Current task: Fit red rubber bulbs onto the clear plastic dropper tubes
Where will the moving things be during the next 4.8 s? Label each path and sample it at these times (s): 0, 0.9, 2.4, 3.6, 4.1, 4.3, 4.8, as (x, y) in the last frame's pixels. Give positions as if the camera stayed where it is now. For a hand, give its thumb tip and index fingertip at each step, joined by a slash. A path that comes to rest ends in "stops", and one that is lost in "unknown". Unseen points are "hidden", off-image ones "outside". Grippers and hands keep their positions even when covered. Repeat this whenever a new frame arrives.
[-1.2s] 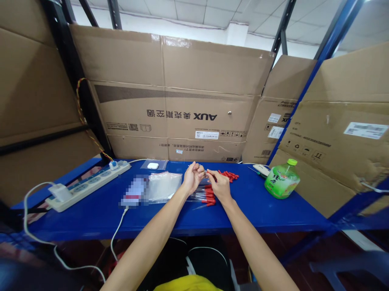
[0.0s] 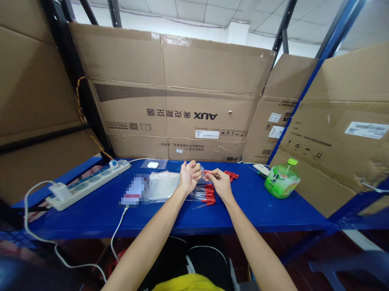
red rubber bulb: (208, 173) (209, 172) (208, 173) (207, 173) (209, 172) (207, 173) (210, 181)
clear plastic dropper tube: (200, 171) (201, 170) (201, 171) (200, 171) (201, 170) (200, 170) (200, 183)
left hand: (189, 160)/(191, 168) (190, 159)/(195, 164) (189, 160)/(190, 169) (191, 161)/(192, 170) (192, 162)/(193, 168) (189, 159)/(191, 168) (198, 172)/(197, 174)
right hand: (207, 174)/(208, 174) (209, 173)/(208, 172) (207, 174)/(208, 175) (206, 175)/(206, 175) (208, 174)/(208, 171) (208, 174)/(208, 172) (207, 182)/(206, 183)

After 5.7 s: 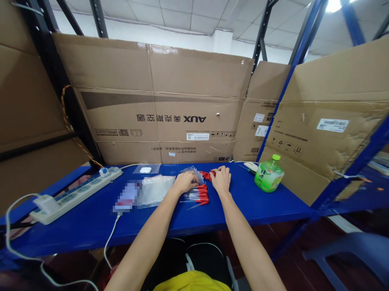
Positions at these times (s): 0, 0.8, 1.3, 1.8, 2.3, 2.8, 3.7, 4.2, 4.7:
red rubber bulb: hidden (205, 168) (202, 168) (199, 171) stops
left hand: (197, 185)/(199, 184) (196, 170)/(194, 172) (184, 159)/(188, 169) (181, 162)/(183, 169) (180, 161)/(182, 169) (181, 158)/(184, 169) (182, 159)/(186, 170) (180, 161)/(182, 169) (181, 162)/(182, 169)
right hand: (212, 172)/(212, 171) (204, 169)/(205, 169) (200, 170)/(203, 169) (198, 174)/(196, 172) (197, 174)/(195, 172) (198, 173)/(196, 174) (198, 177)/(194, 175) (196, 176)/(195, 173) (198, 176)/(198, 176)

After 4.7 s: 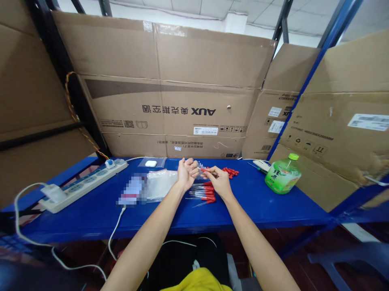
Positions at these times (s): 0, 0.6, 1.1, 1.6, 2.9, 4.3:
left hand: (187, 157)/(188, 165) (188, 157)/(190, 165) (187, 157)/(190, 164) (187, 157)/(188, 165) (190, 159)/(192, 165) (199, 181)/(201, 180)
right hand: (204, 173)/(205, 173) (206, 172)/(206, 173) (207, 171)/(206, 170) (205, 173)/(204, 170) (205, 173)/(204, 171) (215, 173)/(214, 175)

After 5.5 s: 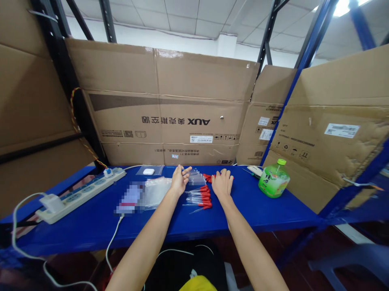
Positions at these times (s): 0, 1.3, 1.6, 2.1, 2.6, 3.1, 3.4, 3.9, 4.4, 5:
clear plastic dropper tube: (185, 171) (193, 173) (194, 173) (196, 174) (195, 175) (196, 174) (196, 173) (197, 174) (193, 174) (193, 176)
left hand: (181, 163)/(183, 169) (186, 163)/(185, 174) (186, 164)/(185, 173) (189, 165)/(187, 173) (189, 166)/(186, 174) (189, 166)/(187, 173) (189, 165)/(187, 173) (189, 164)/(190, 171) (183, 163)/(184, 172) (185, 164)/(184, 172)
right hand: (215, 176)/(217, 175) (201, 178)/(200, 176) (200, 178)/(201, 176) (201, 178)/(202, 178) (200, 179)/(201, 180) (202, 177)/(202, 178) (203, 177)/(201, 177) (205, 177)/(202, 178) (202, 178)/(202, 175) (201, 180)/(200, 177)

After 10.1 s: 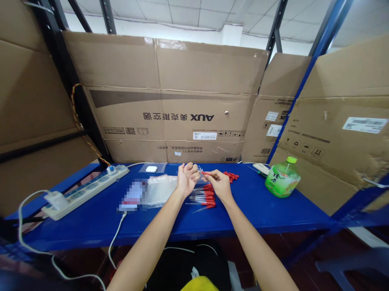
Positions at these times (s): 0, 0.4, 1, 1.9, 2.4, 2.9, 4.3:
left hand: (187, 162)/(187, 171) (189, 163)/(188, 171) (190, 163)/(190, 171) (187, 161)/(187, 170) (189, 162)/(189, 171) (189, 162)/(191, 169) (202, 183)/(202, 183)
right hand: (205, 176)/(206, 175) (206, 175)/(206, 175) (206, 176)/(206, 176) (205, 176)/(205, 174) (206, 176)/(206, 176) (205, 176)/(204, 175) (222, 175)/(223, 172)

